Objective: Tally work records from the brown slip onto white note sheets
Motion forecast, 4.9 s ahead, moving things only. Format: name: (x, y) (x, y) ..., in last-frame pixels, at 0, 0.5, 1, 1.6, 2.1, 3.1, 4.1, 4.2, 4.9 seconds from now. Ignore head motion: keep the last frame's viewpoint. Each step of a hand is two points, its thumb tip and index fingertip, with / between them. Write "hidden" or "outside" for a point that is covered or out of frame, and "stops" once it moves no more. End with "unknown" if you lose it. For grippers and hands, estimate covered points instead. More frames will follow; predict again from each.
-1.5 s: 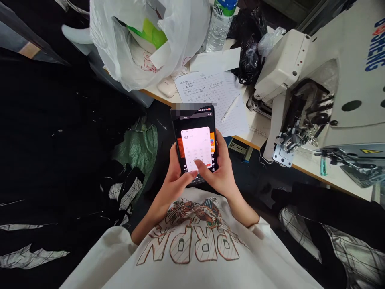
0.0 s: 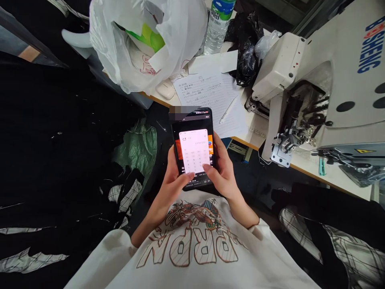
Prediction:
left hand: (195, 170)/(184, 143) (194, 170)/(183, 143) (193, 173)/(183, 143) (194, 170)/(185, 141) (197, 169)/(186, 142) (197, 170)/(186, 144) (195, 169)/(184, 143) (195, 170)/(183, 143) (188, 161)/(184, 143)
right hand: (203, 165)/(211, 129) (192, 169)/(210, 127) (203, 168)/(210, 131) (203, 166)/(213, 128) (203, 165)/(212, 128) (206, 165)/(213, 131) (203, 167)/(212, 129) stops

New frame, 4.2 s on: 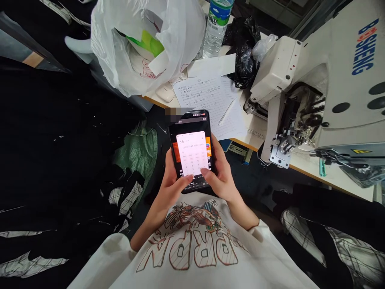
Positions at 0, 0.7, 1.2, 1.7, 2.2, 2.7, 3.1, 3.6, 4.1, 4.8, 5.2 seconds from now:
left hand: (193, 172)/(181, 145) (186, 163)/(182, 145) (185, 163)/(183, 144) (187, 162)/(182, 143) (186, 164)/(180, 145) (192, 169)/(181, 145) (192, 169)/(181, 145) (194, 169)/(182, 146) stops
right hand: (201, 168)/(210, 131) (199, 170)/(210, 132) (191, 167)/(208, 131) (201, 169)/(209, 132) (199, 170)/(209, 132) (199, 168)/(207, 131) (197, 168)/(207, 131) (201, 167)/(208, 133) stops

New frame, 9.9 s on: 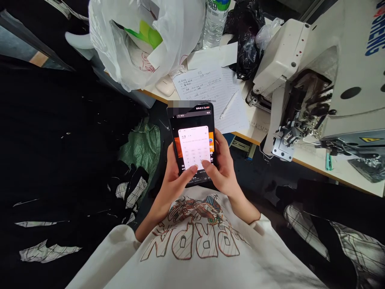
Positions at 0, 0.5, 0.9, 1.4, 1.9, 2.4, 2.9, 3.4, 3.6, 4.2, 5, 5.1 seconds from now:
right hand: (202, 160)/(210, 127) (198, 155)/(209, 128) (202, 157)/(209, 128) (205, 157)/(212, 123) (204, 160)/(209, 122) (203, 161)/(209, 124) (205, 163)/(211, 124) (205, 151)/(209, 125) (206, 152)/(209, 125) (198, 163)/(208, 123) (202, 163)/(209, 125) (202, 160)/(209, 125)

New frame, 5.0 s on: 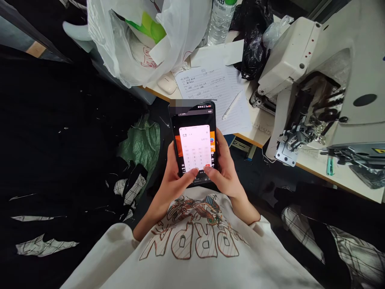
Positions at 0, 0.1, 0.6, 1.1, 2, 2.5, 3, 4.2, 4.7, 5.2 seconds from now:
right hand: (204, 167)/(213, 127) (204, 164)/(213, 127) (205, 151)/(213, 128) (201, 166)/(212, 125) (204, 167)/(213, 126) (202, 166)/(214, 126) (205, 163)/(214, 126) (206, 164)/(216, 127) (206, 163)/(218, 126) (208, 153)/(215, 122)

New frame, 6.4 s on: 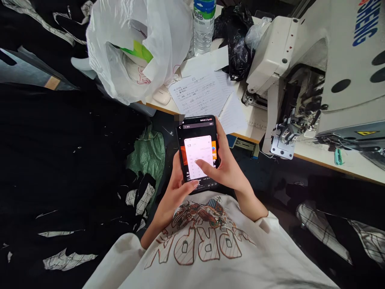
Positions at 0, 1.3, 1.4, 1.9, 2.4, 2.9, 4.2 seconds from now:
black smartphone: (199, 154) (190, 149) (189, 147) (207, 155) (207, 155) (200, 154) (202, 153)
left hand: (198, 177)/(188, 144) (192, 173)/(183, 141) (191, 173)/(182, 140) (205, 181)/(198, 146) (206, 178)/(198, 147) (200, 179)/(191, 146) (202, 177)/(193, 146)
right hand: (196, 161)/(214, 115) (211, 172)/(193, 176) (217, 168)/(200, 171) (206, 140)/(218, 110) (204, 140)/(219, 111) (198, 160)/(216, 118) (210, 144)/(216, 123)

